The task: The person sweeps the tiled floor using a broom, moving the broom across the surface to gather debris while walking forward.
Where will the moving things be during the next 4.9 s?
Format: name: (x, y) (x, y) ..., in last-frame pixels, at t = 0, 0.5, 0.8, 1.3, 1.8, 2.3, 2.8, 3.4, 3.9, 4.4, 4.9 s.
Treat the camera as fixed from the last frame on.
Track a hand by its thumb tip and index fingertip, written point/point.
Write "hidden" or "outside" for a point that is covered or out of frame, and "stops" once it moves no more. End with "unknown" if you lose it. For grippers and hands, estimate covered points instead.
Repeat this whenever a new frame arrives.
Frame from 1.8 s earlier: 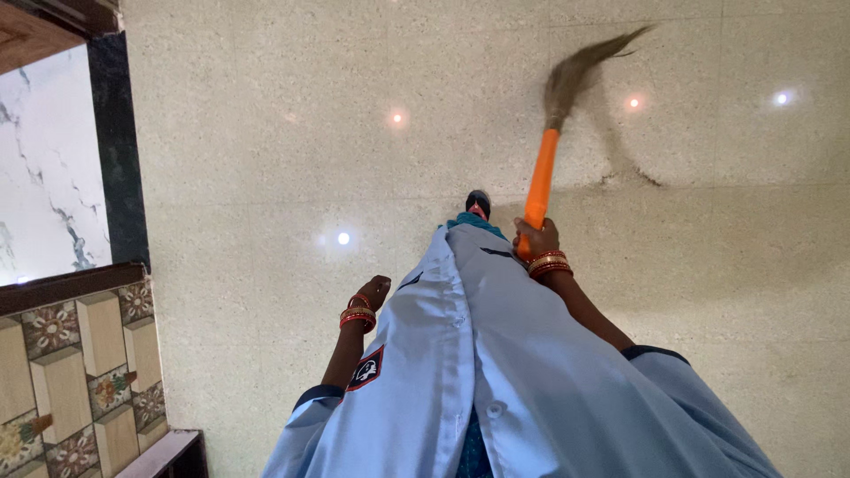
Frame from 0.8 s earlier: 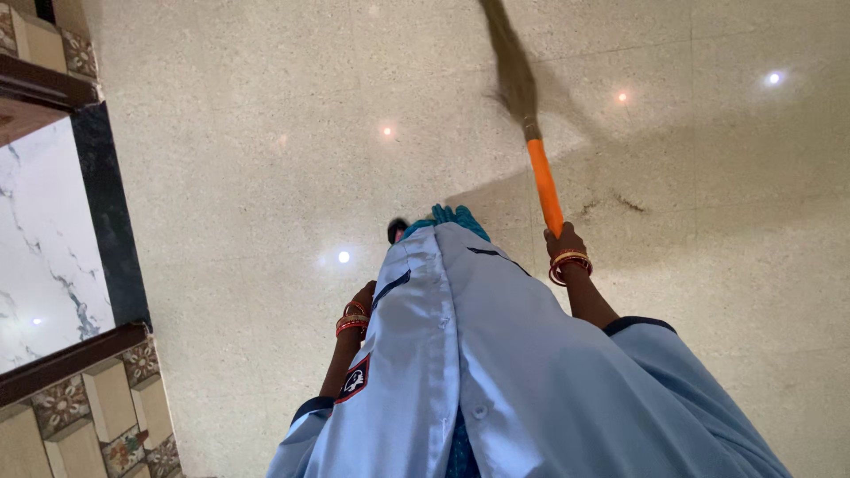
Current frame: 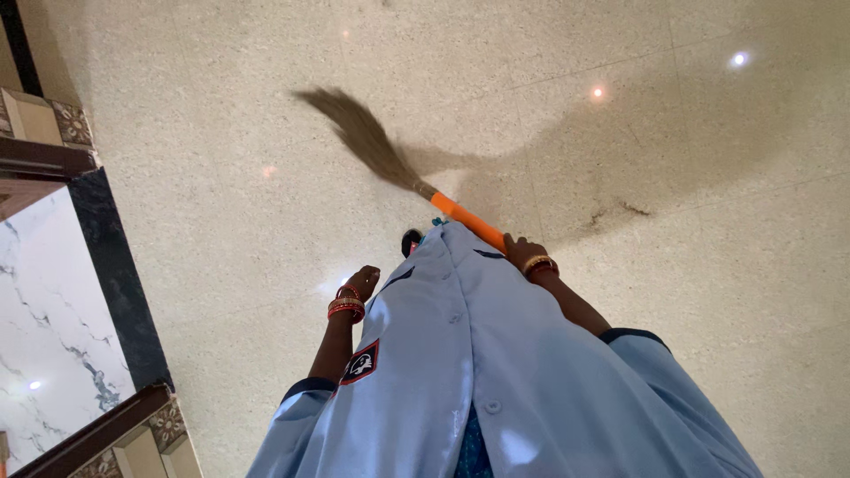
grass broom with orange handle: (428, 191) (481, 128) (518, 112) (421, 118) (515, 52) (584, 9) (439, 26) outside outside outside outside
left hand: (383, 267)/(382, 265) (348, 266)/(348, 265) (344, 257)/(345, 255) (358, 217)/(357, 216) (375, 202)/(375, 203) (381, 169)/(385, 169) (375, 126)/(373, 132) (350, 81)/(349, 88) (337, 74)/(335, 82) (341, 78)/(339, 86) outside
right hand: (504, 259)/(511, 235) (506, 225)/(525, 220) (497, 192)/(501, 202) (484, 189)/(497, 177) (536, 155)/(554, 149) (532, 112)/(544, 116) (492, 114)/(502, 97) (501, 66)/(500, 81) (494, 84)/(510, 77) (501, 43)/(519, 30) outside/(532, 17)

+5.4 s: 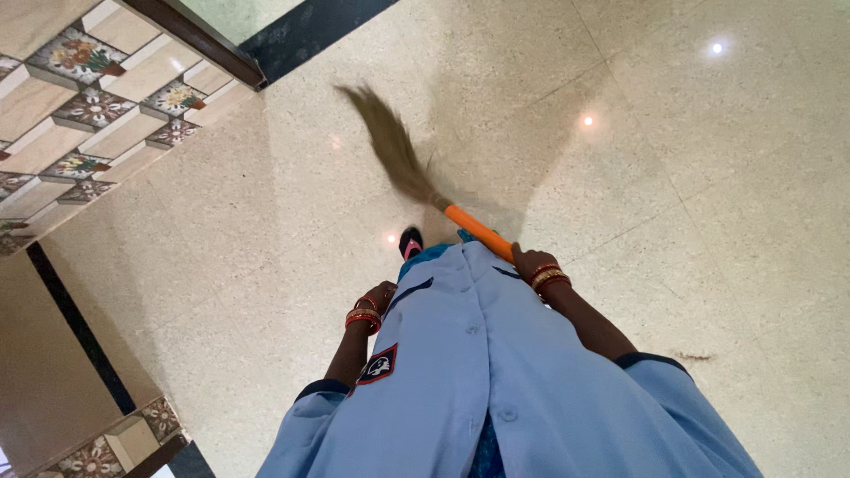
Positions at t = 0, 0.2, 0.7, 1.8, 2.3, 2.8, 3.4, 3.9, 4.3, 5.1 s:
grass broom with orange handle: (444, 206) (429, 175) (511, 136) (448, 65) (610, 94) (541, 138) (622, 205) (511, 183) (536, 238) (527, 247)
left hand: (400, 283)/(400, 281) (383, 266)/(381, 266) (353, 242)/(353, 242) (372, 239)/(369, 248) (401, 178)/(401, 180) (429, 146)/(427, 148) (438, 121)/(438, 122) (440, 131)/(438, 132) (460, 164)/(461, 163) (474, 191)/(473, 189)
right hand: (514, 267)/(517, 240) (503, 239)/(509, 215) (496, 214)/(500, 221) (500, 149)/(509, 127) (578, 164)/(588, 173) (543, 234)/(562, 219) (539, 253)/(543, 274) (476, 281)/(489, 285) (502, 344)/(516, 352) (480, 356)/(491, 358)

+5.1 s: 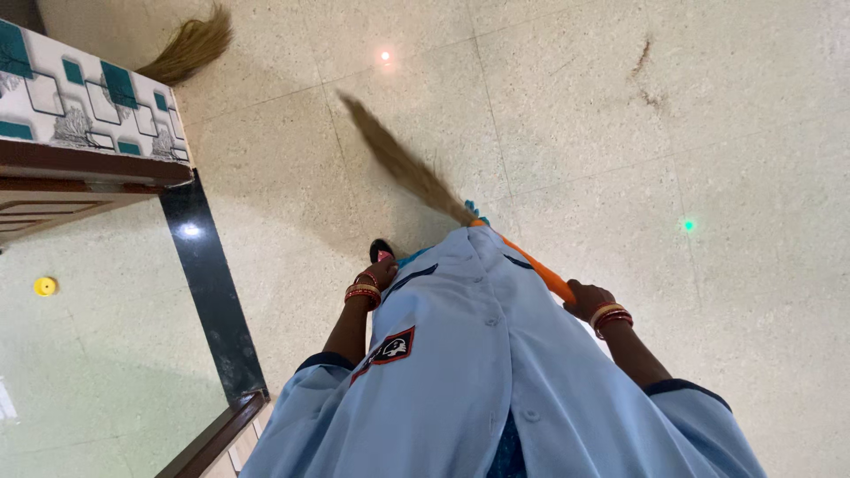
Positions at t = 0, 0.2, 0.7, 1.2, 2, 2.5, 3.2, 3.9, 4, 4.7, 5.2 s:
grass broom with orange handle: (470, 220) (439, 240) (561, 195) (477, 131) (459, 94) (426, 72) outside (450, 6) outside (417, 152) (426, 81)
left hand: (402, 263)/(401, 259) (405, 257)/(403, 252) (396, 250)/(396, 246) (386, 233)/(386, 231) (333, 186)/(334, 187) (330, 175)/(331, 176) (329, 114)/(330, 118) (335, 32)/(339, 36) (326, 28)/(329, 33) outside outside/(320, 1)
right hand: (564, 304)/(570, 290) (591, 308)/(589, 295) (658, 279)/(669, 265) (526, 246)/(537, 234) (512, 182)/(531, 177) (483, 177)/(488, 165) (506, 85)/(525, 90) (492, 100)/(509, 92) (487, 103)/(506, 91) (369, 157)/(389, 179) (369, 169)/(385, 178)

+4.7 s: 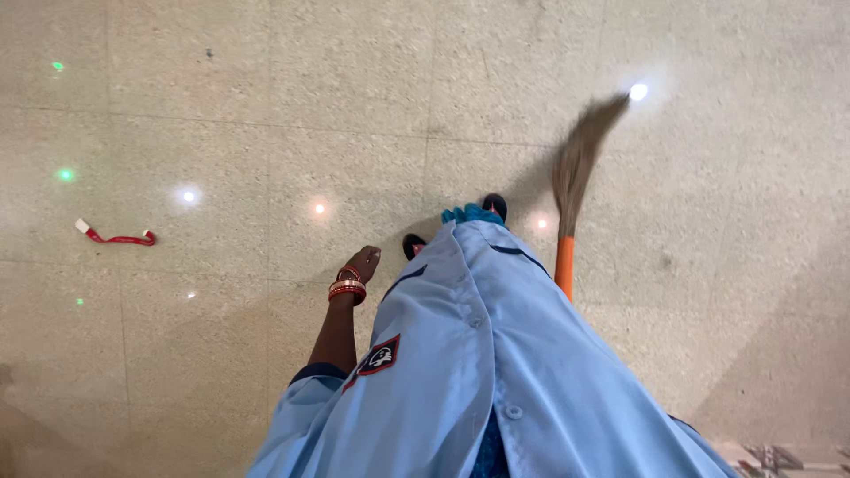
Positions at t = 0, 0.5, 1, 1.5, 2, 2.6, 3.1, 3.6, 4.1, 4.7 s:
grass broom with orange handle: (566, 232) (487, 200) (582, 178) (583, 175) (534, 145) (622, 147) (532, 95) (680, 72) (726, 139) (605, 72)
left hand: (379, 249)/(379, 248) (394, 273)/(391, 272) (415, 255)/(413, 253) (428, 248)/(423, 245) (428, 243)/(431, 253) (444, 188)/(440, 188) (429, 166)/(423, 168) (454, 139)/(447, 143) (483, 126)/(476, 128) (503, 128)/(495, 130)
right hand: (560, 279)/(580, 266) (559, 281)/(566, 268) (583, 299)/(602, 287) (564, 268)/(574, 255) (591, 259)/(594, 240) (582, 230)/(585, 238) (581, 193)/(583, 187) (619, 208)/(643, 201) (647, 166)/(642, 175) (631, 181)/(637, 169)

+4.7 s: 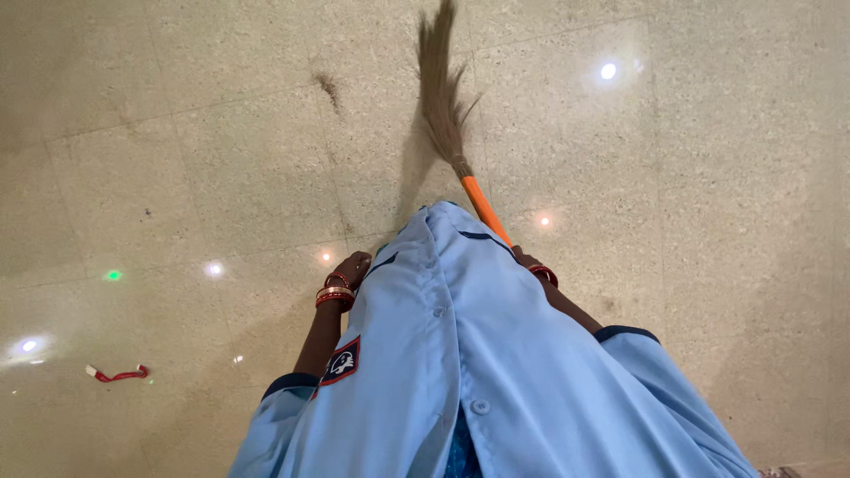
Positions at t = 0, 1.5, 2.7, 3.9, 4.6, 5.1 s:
grass broom with orange handle: (465, 173) (441, 96) outside outside outside outside
left hand: (371, 258)/(371, 254) (349, 195)/(349, 197) (376, 134)/(376, 138) (389, 119)/(390, 122) (346, 64)/(348, 72) (324, 46)/(326, 53)
right hand: (512, 271)/(519, 256) (489, 193)/(505, 177) (513, 95)/(536, 77) (547, 12)/(552, 25) (473, 5)/(482, 4) outside

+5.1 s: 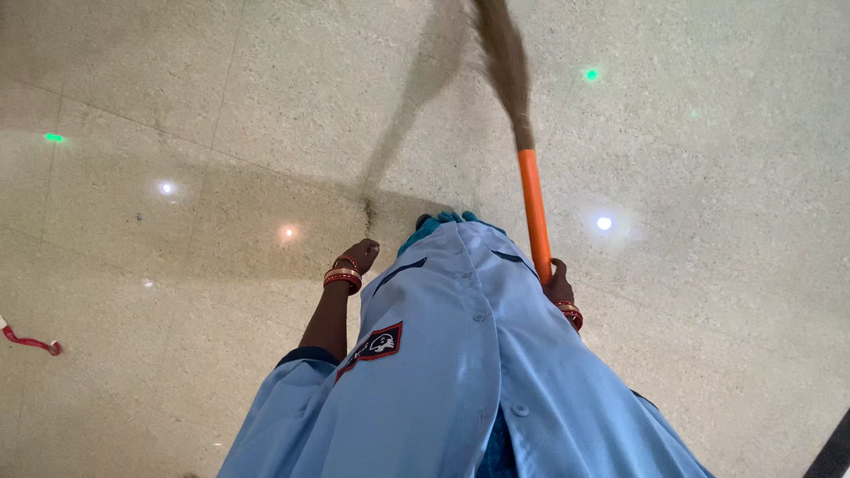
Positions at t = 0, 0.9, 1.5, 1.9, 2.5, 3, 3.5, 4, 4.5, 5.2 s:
grass broom with orange handle: (526, 145) (479, 124) (546, 48) (625, 62) (438, 57) outside outside outside outside outside
left hand: (381, 245)/(379, 241) (409, 207)/(407, 205) (425, 212)/(422, 214) (424, 200)/(426, 194) (418, 146)/(416, 150) (386, 123)/(383, 127) (395, 118)/(395, 123) (400, 59)/(397, 64) (404, 66)/(402, 76) (411, 67)/(411, 71)
right hand: (532, 271)/(554, 256) (557, 204)/(555, 199) (586, 188)/(600, 151) (603, 156)/(614, 160) (547, 94)/(548, 93) (558, 64)/(567, 51) (539, 27)/(558, 20) outside outside outside

